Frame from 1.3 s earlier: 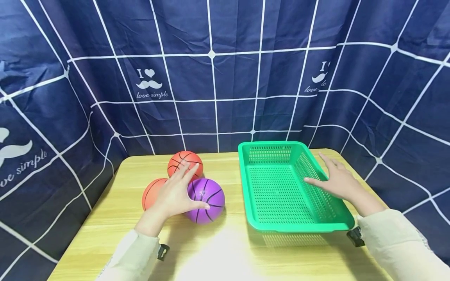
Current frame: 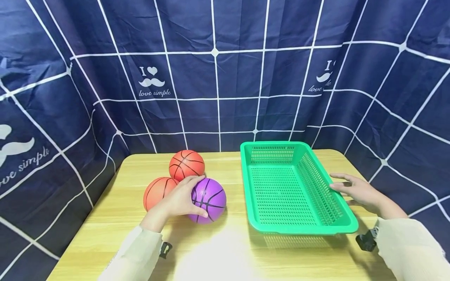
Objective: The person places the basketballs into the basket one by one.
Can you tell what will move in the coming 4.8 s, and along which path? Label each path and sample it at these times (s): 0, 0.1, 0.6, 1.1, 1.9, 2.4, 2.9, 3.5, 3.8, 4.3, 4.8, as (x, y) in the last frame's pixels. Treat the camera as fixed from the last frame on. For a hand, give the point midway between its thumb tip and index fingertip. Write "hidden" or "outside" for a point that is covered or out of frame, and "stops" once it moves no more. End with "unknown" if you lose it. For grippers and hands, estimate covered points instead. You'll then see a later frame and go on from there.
purple basketball: (207, 201) (207, 201) (207, 201) (207, 197) (218, 167) (244, 154) (266, 149) (281, 151) (283, 153) (287, 161) (285, 167)
left hand: (213, 195) (213, 195) (212, 195) (211, 190) (219, 162) (246, 148) (269, 142) (286, 144) (286, 146) (291, 154) (289, 160)

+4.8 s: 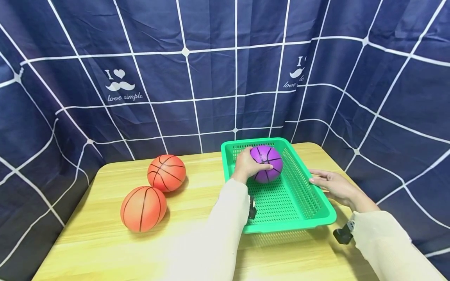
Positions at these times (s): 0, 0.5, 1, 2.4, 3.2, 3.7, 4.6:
left hand: (269, 157) (269, 158) (265, 152) (222, 136) (172, 161) (150, 181) (140, 204)

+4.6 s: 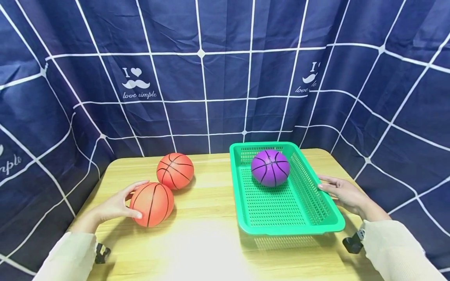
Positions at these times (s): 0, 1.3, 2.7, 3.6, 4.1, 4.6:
orange basketball: (151, 205) (168, 182) (264, 167) (299, 184) (295, 197) (297, 206)
left hand: (150, 199) (167, 175) (265, 158) (305, 175) (304, 189) (308, 199)

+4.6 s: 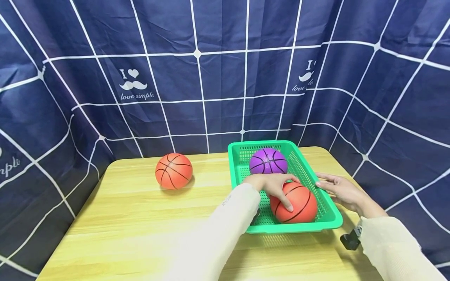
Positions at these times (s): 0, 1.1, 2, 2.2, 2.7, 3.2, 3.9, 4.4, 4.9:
orange basketball: (174, 171) (174, 171) (174, 171) (174, 171) (174, 171) (171, 172) (168, 172) (171, 159) (193, 151)
left hand: (305, 197) (301, 173) (235, 142) (219, 142) (185, 148) (177, 162) (172, 165) (174, 153) (197, 144)

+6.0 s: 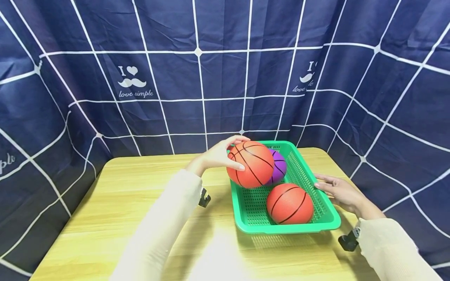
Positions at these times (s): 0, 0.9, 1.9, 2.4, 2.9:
orange basketball: (250, 164) (259, 174) (258, 180) stops
left hand: (253, 154) (263, 166) (254, 176) (252, 178) (244, 171)

